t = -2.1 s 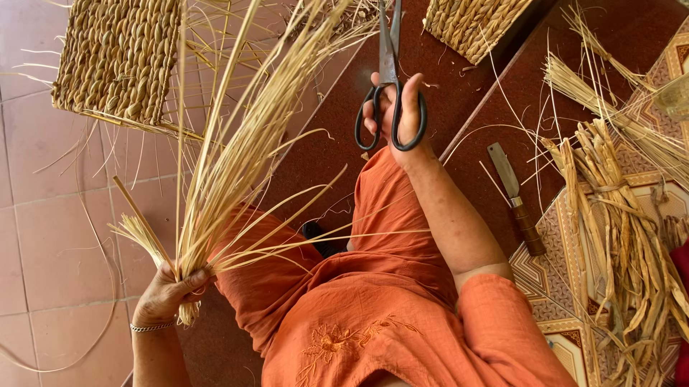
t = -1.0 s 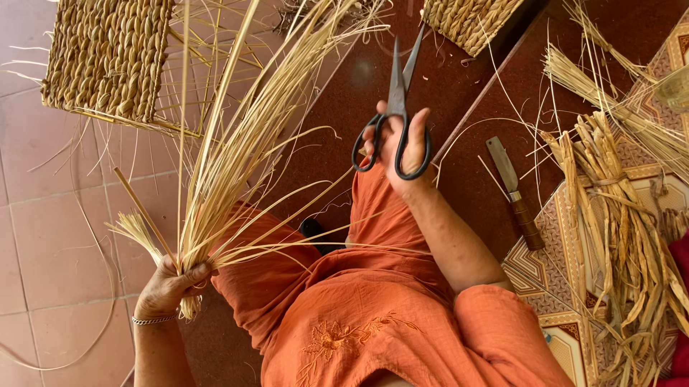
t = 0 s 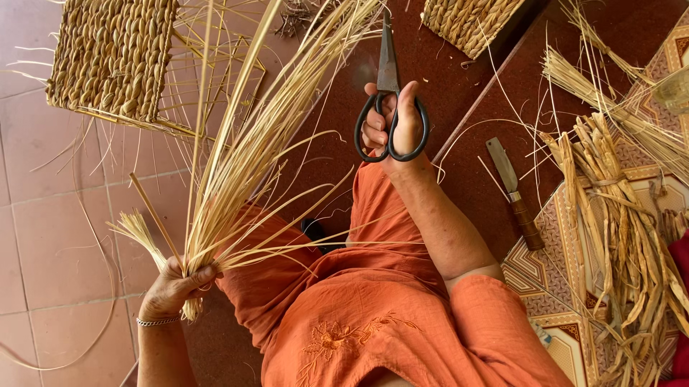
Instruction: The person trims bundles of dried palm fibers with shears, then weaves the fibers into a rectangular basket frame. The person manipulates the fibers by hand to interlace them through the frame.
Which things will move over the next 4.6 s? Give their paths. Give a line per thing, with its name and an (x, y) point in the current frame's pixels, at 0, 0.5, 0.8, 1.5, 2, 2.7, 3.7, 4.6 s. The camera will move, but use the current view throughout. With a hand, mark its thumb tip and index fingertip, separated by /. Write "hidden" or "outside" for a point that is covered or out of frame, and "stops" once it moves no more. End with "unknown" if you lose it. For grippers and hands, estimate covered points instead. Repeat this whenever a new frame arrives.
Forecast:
black-handled metal shears: (389, 88) (410, 92) (394, 103) (378, 109) (388, 78) (416, 71) (421, 35) (511, 25)
long bundle of pale palm fibers: (205, 239) (201, 236) (201, 236) (203, 239) (207, 239) (209, 242) (206, 237) (233, 239)
left hand: (211, 270)/(218, 271) (208, 266)/(215, 267) (209, 268)/(215, 269) (210, 270)/(217, 271) (211, 276)/(217, 271) (214, 275)/(220, 272) (209, 267)/(216, 269) (234, 258)/(233, 250)
right hand: (421, 85)/(366, 89) (442, 91)/(388, 88) (427, 100)/(373, 106) (418, 97)/(354, 114) (428, 71)/(365, 79) (442, 73)/(397, 69) (428, 31)/(407, 38) (535, 42)/(495, 18)

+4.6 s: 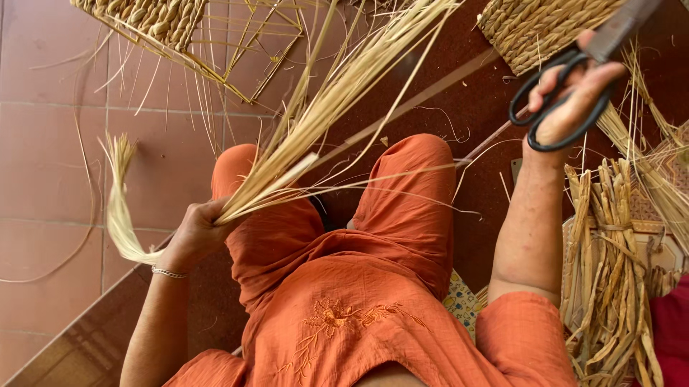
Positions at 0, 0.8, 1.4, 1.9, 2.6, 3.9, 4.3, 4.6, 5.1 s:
black-handled metal shears: (594, 52) (475, 100) (450, 125) (435, 123) (426, 145) (542, 99) (491, 71) (456, 79) (663, 77)
long bundle of pale palm fibers: (245, 196) (271, 209) (277, 209) (277, 210) (276, 208) (272, 210) (272, 211) (270, 212) (272, 204)
left hand: (243, 215)/(243, 207) (254, 219)/(258, 207) (252, 214)/(260, 207) (251, 215)/(260, 205) stops
right hand: (617, 76)/(576, 41) (468, 142)/(486, 80) (457, 167)/(470, 107) (438, 155)/(450, 124) (447, 182)/(436, 124) (541, 142)/(554, 75) (492, 89)/(498, 58) (461, 96)/(463, 68) (633, 72)/(669, 46)

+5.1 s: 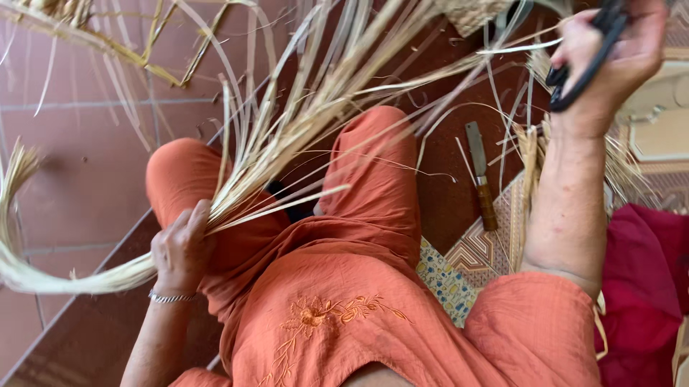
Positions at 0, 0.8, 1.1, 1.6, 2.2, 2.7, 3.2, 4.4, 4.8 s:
black-handled metal shears: (605, 27) (613, 149) (566, 130) (347, 192) (334, 196) (395, 181) (373, 172) (321, 201) (310, 212)
long bundle of pale palm fibers: (226, 202) (197, 179) (186, 173) (179, 175) (183, 176) (179, 178) (181, 179) (188, 177) (191, 175)
left hand: (205, 217)/(207, 204) (209, 197)/(218, 194) (207, 186)/(211, 171) (204, 184)/(209, 178) (206, 188)/(210, 178) (204, 188)/(206, 174) (208, 195)/(208, 180) (217, 180)/(216, 166) (219, 181)/(217, 163)
right hand: (578, 24)/outside (614, 141)/(627, 128) (546, 132)/(561, 121) (374, 208)/(337, 190) (362, 208)/(321, 202) (390, 220)/(399, 167) (374, 209)/(374, 160) (326, 246)/(322, 186) (327, 233)/(306, 203)

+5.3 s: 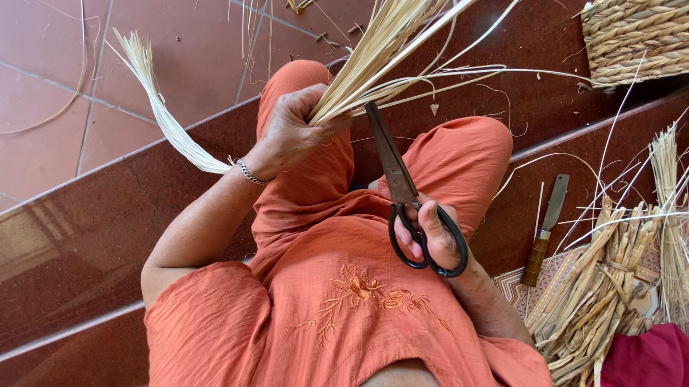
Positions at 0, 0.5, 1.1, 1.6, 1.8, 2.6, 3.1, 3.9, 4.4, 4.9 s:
black-handled metal shears: (404, 193) (404, 190) (430, 201) (433, 189) (431, 193) (523, 197) (519, 197) (496, 228) stops
long bundle of pale palm fibers: (326, 108) (328, 107) (346, 115) (354, 123) (355, 122) (365, 119) (314, 62) outside (246, 84) (310, 173)
left hand: (350, 119)/(351, 110) (349, 116)/(347, 109) (375, 128)/(356, 69) (375, 131)/(366, 81) (371, 132)/(367, 81) (368, 131)/(367, 91) (313, 57)/(316, 89) outside (253, 89)/(232, 92) (314, 192)/(298, 174)
right hand: (436, 205)/(388, 200) (428, 194)/(392, 210) (463, 236)/(412, 195) (481, 207)/(411, 189) (482, 209)/(410, 193) (545, 232)/(501, 177) (498, 201)/(522, 194) (480, 240)/(503, 232) (443, 176)/(404, 95) (420, 75)/(377, 46)

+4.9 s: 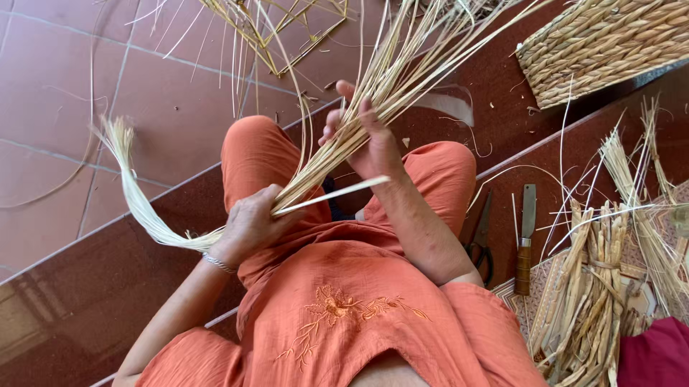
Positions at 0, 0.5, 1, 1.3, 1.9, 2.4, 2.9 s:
long bundle of pale palm fibers: (293, 193) (313, 155) (303, 148) (298, 144) (279, 131) (303, 190) (305, 189)
left hand: (300, 214)/(284, 200) (322, 167)/(308, 112) (315, 160)/(313, 135) (310, 152)/(310, 130) (293, 133)/(295, 136) (288, 209)/(281, 201) (272, 216)/(270, 207)
right hand: (370, 100)/(337, 84) (332, 118)/(317, 107) (432, 90)/(413, 79) (456, 102)/(444, 106) (455, 133)/(457, 123) (521, 76)/(462, 54) (522, 61)/(511, 31)

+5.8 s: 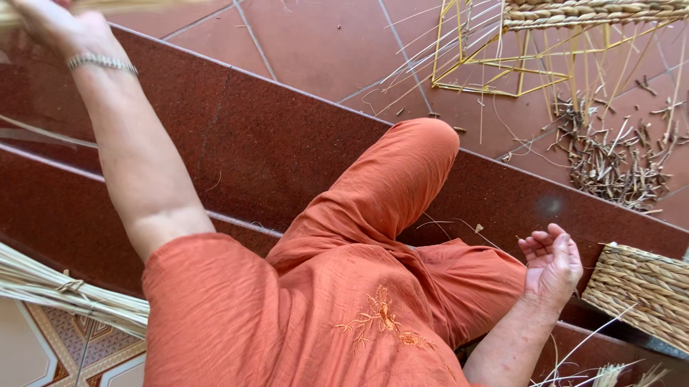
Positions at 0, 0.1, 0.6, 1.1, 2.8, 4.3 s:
long bundle of pale palm fibers: (16, 11) (75, 37) (65, 115) (130, 152) (196, 147) (244, 132)
left hand: outside (11, 11)/(33, 12) outside/(1, 127) (24, 149)/(51, 138) (19, 126)/(17, 125) unknown
right hand: (566, 235)/(554, 230) (567, 239)/(554, 234) (541, 201)/(529, 197) (441, 92)/(415, 94) (294, 84)/(294, 84) (310, 78)/(308, 72)

